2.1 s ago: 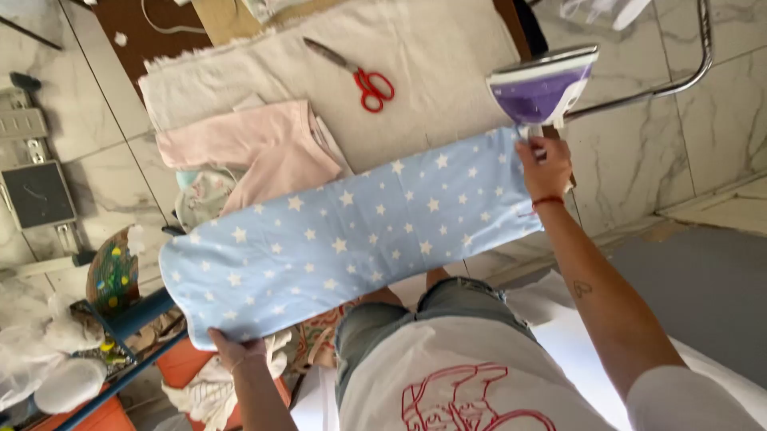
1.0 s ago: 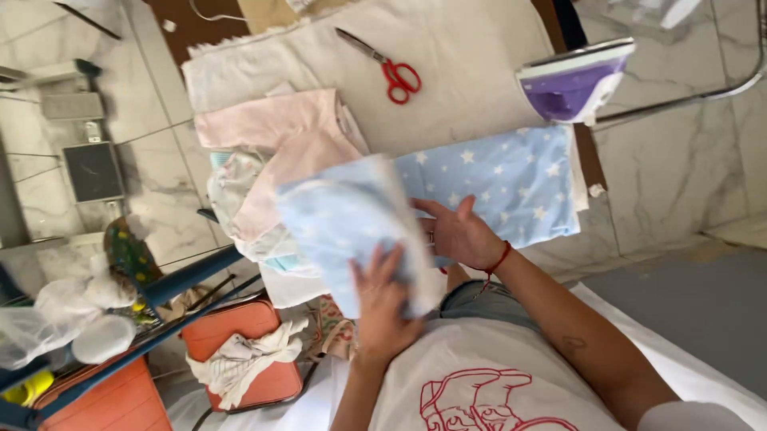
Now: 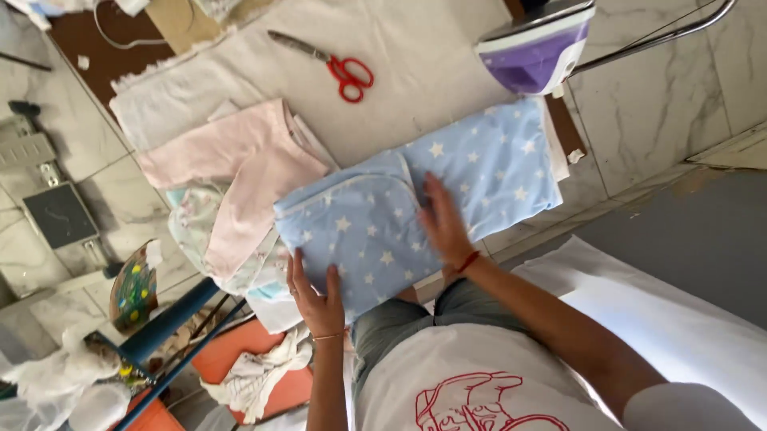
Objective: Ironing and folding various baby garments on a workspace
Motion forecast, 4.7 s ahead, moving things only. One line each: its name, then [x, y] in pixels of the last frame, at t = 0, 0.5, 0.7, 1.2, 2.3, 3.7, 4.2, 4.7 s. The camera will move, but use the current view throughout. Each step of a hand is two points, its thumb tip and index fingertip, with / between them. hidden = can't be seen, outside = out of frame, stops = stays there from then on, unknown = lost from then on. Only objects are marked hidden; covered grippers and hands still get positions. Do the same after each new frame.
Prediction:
light blue star-patterned baby blanket: [419, 206] [421, 206] [424, 206] [463, 190] [480, 187] [395, 222] [329, 253] [339, 239]
left hand: [333, 268]/[296, 252] [317, 270]/[300, 265] [336, 272]/[309, 270] [483, 246]/[480, 210] [417, 157]/[410, 153] [365, 218]/[344, 181] [179, 361]/[124, 358] [178, 279]/[161, 287]
right hand: [421, 208]/[428, 174] [403, 236]/[400, 207] [402, 255]/[405, 215] [493, 178]/[461, 168] [522, 176]/[546, 165] [483, 179]/[519, 145] [493, 170]/[516, 153] [490, 173]/[529, 137]

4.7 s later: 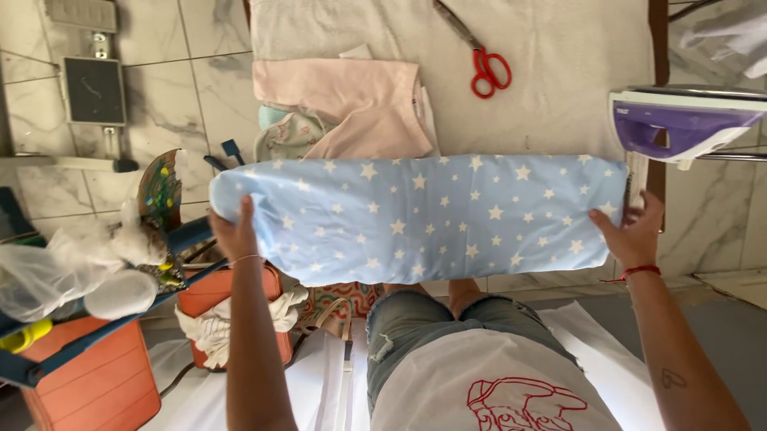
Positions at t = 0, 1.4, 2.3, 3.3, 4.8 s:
light blue star-patterned baby blanket: [425, 218] [431, 235] [419, 221] [431, 226] [415, 238]
left hand: [250, 196]/[223, 198] [216, 211]/[212, 210] [560, 160]/[540, 161] [316, 283]/[326, 283] [245, 325]/[246, 296]
right hand: [592, 212]/[642, 193] [635, 196]/[642, 184] [562, 213]/[577, 192] [587, 261]/[607, 269] [361, 295]/[341, 251]

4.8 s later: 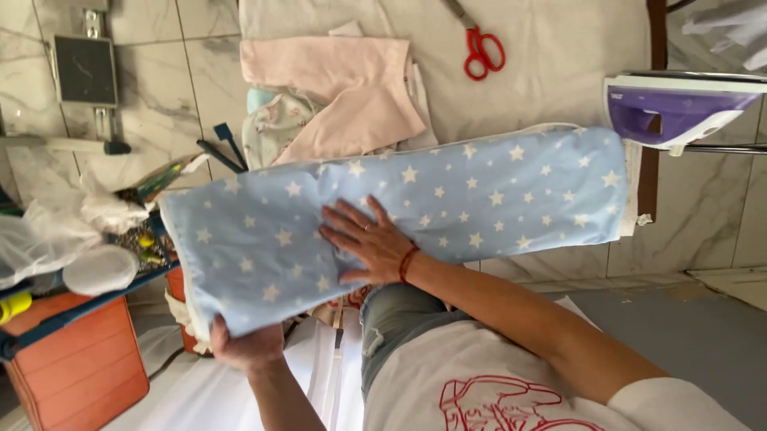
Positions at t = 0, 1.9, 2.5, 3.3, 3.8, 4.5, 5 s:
light blue star-patterned baby blanket: [395, 215] [466, 201] [473, 196] [538, 205] [550, 196] [534, 196] [534, 189]
left hand: [216, 297]/[220, 269] [442, 305]/[446, 273] [389, 190]/[375, 160] [545, 241]/[549, 230] [497, 164]/[491, 132] [460, 145]/[456, 142] [460, 152]/[448, 151]
right hand: [339, 272]/[319, 227] [483, 212]/[452, 193] [417, 221]/[428, 185] [623, 199]/[572, 187] [605, 194]/[628, 182] [594, 248]/[610, 226] [603, 229]/[613, 214]

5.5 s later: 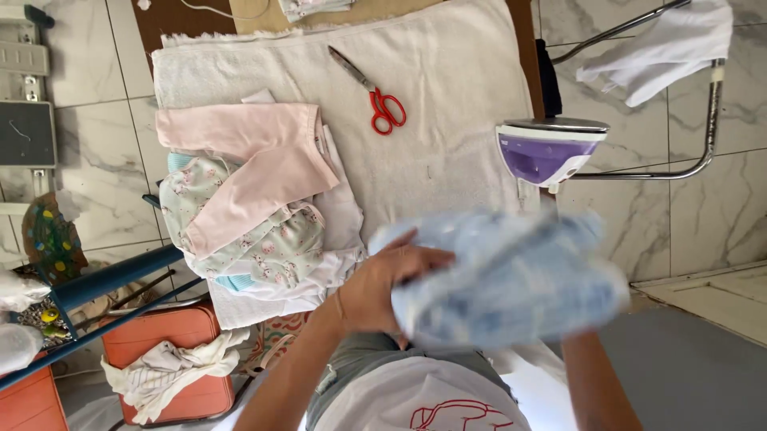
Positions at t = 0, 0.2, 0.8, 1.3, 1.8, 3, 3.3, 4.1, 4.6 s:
light blue star-patterned baby blanket: [503, 278] [470, 242] [420, 219] [424, 220] [424, 212] [415, 208] [418, 210] [411, 210] [416, 220]
left hand: [423, 301]/[423, 283] [408, 287]/[393, 290] [388, 271]/[390, 270] [452, 281]/[459, 251] [464, 279]/[474, 252] [385, 149]/[372, 147] [376, 150]/[372, 157] [377, 215]/[377, 198] [362, 287]/[360, 287]
right hand: [575, 238]/[564, 237] [533, 231]/[525, 214] [486, 255]/[499, 246] [484, 267]/[489, 262] [498, 168]/[508, 174] [488, 151]/[489, 148] [488, 152]/[486, 152] [458, 231]/[469, 205] [460, 281]/[449, 279]

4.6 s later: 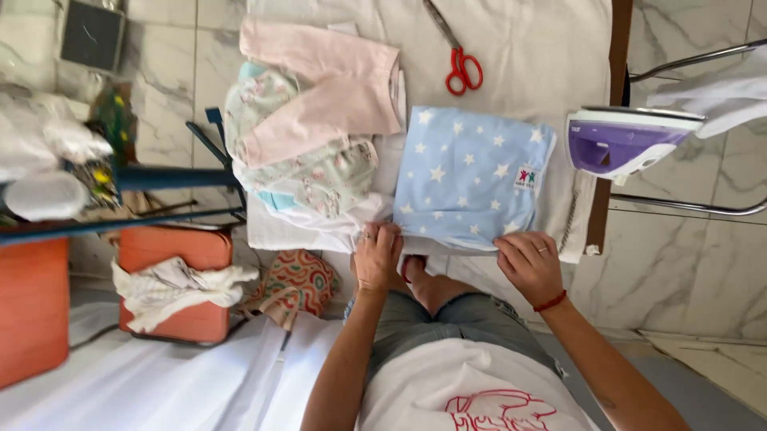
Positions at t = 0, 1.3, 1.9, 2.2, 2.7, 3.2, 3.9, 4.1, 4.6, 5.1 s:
light blue star-patterned baby blanket: [471, 177] [452, 189] [435, 181] [447, 171] [447, 175] [462, 172] stops
left hand: [397, 235]/[395, 233] [388, 227]/[392, 234] [405, 232]/[414, 234] [431, 229]/[430, 230] [434, 239]/[431, 243] [470, 248]/[461, 244] [487, 242]/[482, 261] [491, 244]/[485, 261] [474, 235]/[459, 229] [477, 238]/[465, 241]
right hand: [500, 248]/[491, 241] [413, 120]/[414, 120] [431, 115]/[431, 100] [494, 128]/[499, 120] [483, 130]/[484, 120] [520, 219]/[529, 222] [493, 248]/[497, 237] [520, 236]/[516, 235] [505, 237]/[508, 222] [516, 208]/[528, 197]

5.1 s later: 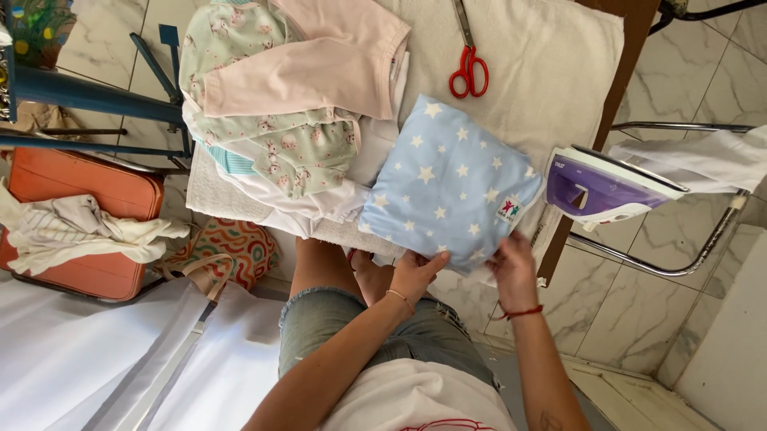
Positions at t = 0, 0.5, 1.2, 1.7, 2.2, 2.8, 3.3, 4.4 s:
light blue star-patterned baby blanket: [451, 186] [450, 182] [454, 185] [474, 188] [452, 188] [432, 188] [435, 191] [455, 221]
purple and white iron: [609, 188] [609, 188] [609, 188] [609, 188] [599, 191] [448, 159] [484, 158] [594, 186]
left hand: [446, 254]/[432, 253] [443, 242]/[440, 238] [474, 191]/[493, 173] [424, 181]/[424, 139] [371, 232]/[364, 236] [372, 223]/[371, 230] [377, 226]/[371, 237] [427, 219]/[424, 204]
right hand: [494, 235]/[505, 225] [488, 217]/[521, 197] [483, 199]/[519, 173] [536, 239]/[564, 235] [594, 206]/[611, 210] [445, 173]/[476, 168] [473, 166]/[508, 169] [537, 238]/[561, 236]

